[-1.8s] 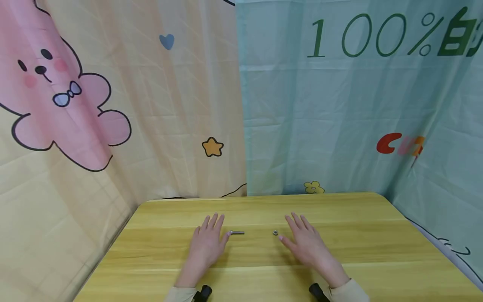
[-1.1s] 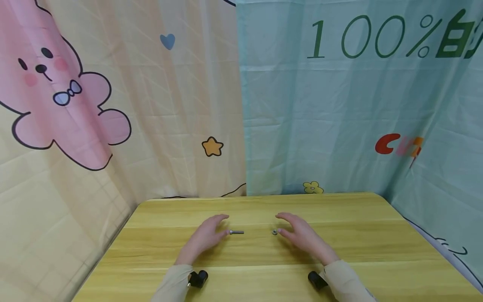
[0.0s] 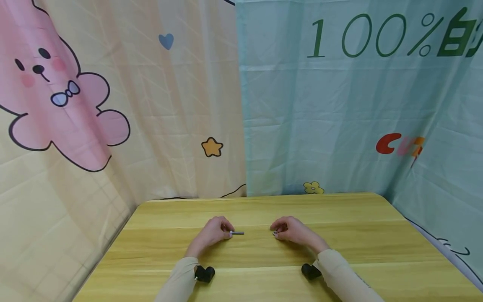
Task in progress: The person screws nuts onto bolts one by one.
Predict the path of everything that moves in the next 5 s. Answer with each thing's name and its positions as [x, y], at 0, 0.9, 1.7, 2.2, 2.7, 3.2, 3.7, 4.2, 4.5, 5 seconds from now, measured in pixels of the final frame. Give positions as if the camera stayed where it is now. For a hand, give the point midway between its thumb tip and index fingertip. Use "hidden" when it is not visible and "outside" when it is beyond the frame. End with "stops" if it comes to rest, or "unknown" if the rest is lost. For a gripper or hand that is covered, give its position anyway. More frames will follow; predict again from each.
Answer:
silver metal bolt: [237, 233] [237, 232] [238, 228] [239, 224] [240, 221] [241, 218] [243, 217] [243, 216] stops
small silver hex nut: [275, 233] [275, 233] [275, 232] [278, 230] [276, 226] [273, 222] [271, 217] [268, 217] stops
left hand: [232, 236] [231, 236] [231, 231] [232, 228] [233, 224] [235, 222] [237, 220] stops
right hand: [272, 234] [272, 236] [271, 234] [276, 233] [272, 228] [269, 224] [268, 219] [266, 218] stops

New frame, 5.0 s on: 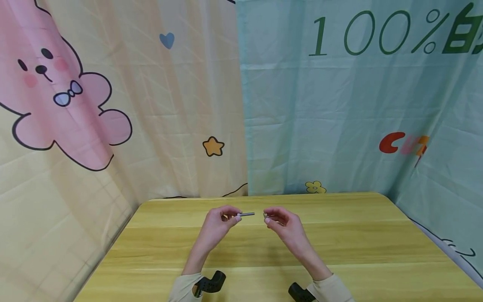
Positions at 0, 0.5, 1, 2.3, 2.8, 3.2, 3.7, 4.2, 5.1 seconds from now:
silver metal bolt: [247, 214] [250, 215] [253, 216] [253, 218] [254, 218] stops
left hand: [240, 218] [243, 219] [246, 219] [246, 220] stops

